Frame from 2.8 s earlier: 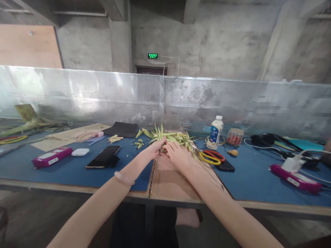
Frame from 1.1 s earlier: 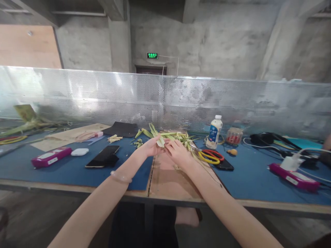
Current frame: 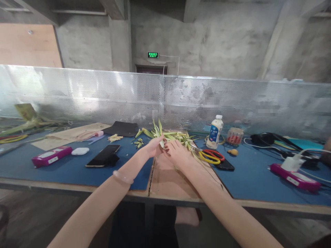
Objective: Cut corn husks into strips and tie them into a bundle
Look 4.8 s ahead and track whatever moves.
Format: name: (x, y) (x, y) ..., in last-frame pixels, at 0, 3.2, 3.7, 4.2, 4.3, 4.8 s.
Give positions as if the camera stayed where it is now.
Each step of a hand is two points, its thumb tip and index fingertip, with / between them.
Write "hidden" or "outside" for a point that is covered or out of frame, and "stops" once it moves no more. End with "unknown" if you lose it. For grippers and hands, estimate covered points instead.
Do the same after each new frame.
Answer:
right hand: (165, 149)/(166, 150) (163, 158)/(163, 154) (162, 158)/(162, 156) (162, 158)/(163, 157) (164, 156)/(165, 155) (165, 154)/(165, 154)

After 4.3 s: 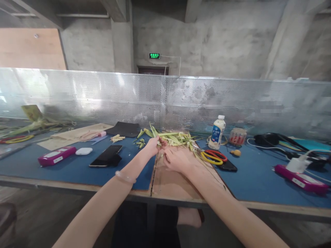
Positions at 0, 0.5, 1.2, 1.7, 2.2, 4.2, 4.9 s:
bundle of green corn husk strips: (157, 138) (159, 136) (161, 139) (162, 139) (162, 138) (169, 140) (170, 139)
left hand: (160, 133)/(163, 134) (163, 133)/(166, 134) (165, 135)/(169, 136) (165, 136)/(168, 137) (166, 135)/(169, 136) (172, 142)/(175, 145) (172, 142)/(175, 144)

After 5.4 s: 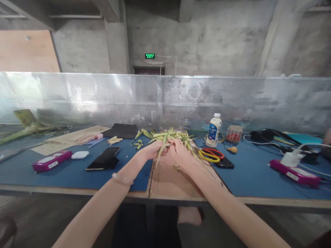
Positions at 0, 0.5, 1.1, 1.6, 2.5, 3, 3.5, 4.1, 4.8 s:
bundle of green corn husk strips: (166, 141) (166, 143) (165, 143) (162, 140) (162, 141) (162, 140) (159, 138) (155, 135) (155, 134)
right hand: (173, 145)/(171, 146) (172, 145)/(171, 146) (172, 145)/(171, 145) (182, 132)/(182, 134) (174, 134)/(171, 132) (166, 139)/(168, 126) (164, 142)/(159, 134) (162, 145)/(157, 136) (162, 145)/(157, 136)

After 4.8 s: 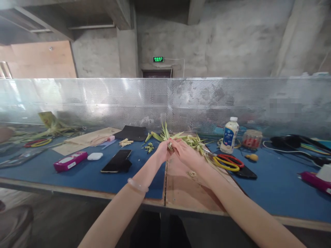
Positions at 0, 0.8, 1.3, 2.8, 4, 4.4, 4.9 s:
right hand: (175, 149)/(170, 140) (175, 150)/(169, 143) (174, 151)/(169, 144) (174, 149)/(172, 151) stops

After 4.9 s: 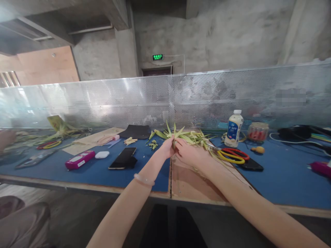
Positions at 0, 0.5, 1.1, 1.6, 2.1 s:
bundle of green corn husk strips: (173, 136) (172, 135) (171, 135) (191, 140) (192, 139)
left hand: (177, 133)/(182, 134) (180, 135)/(184, 136) (177, 135)/(179, 135) (191, 149)/(193, 150) (193, 156)/(193, 155)
right hand: (177, 150)/(174, 146) (178, 150)/(174, 145) (178, 148)/(176, 149) (184, 134)/(185, 144) (187, 131)/(190, 143)

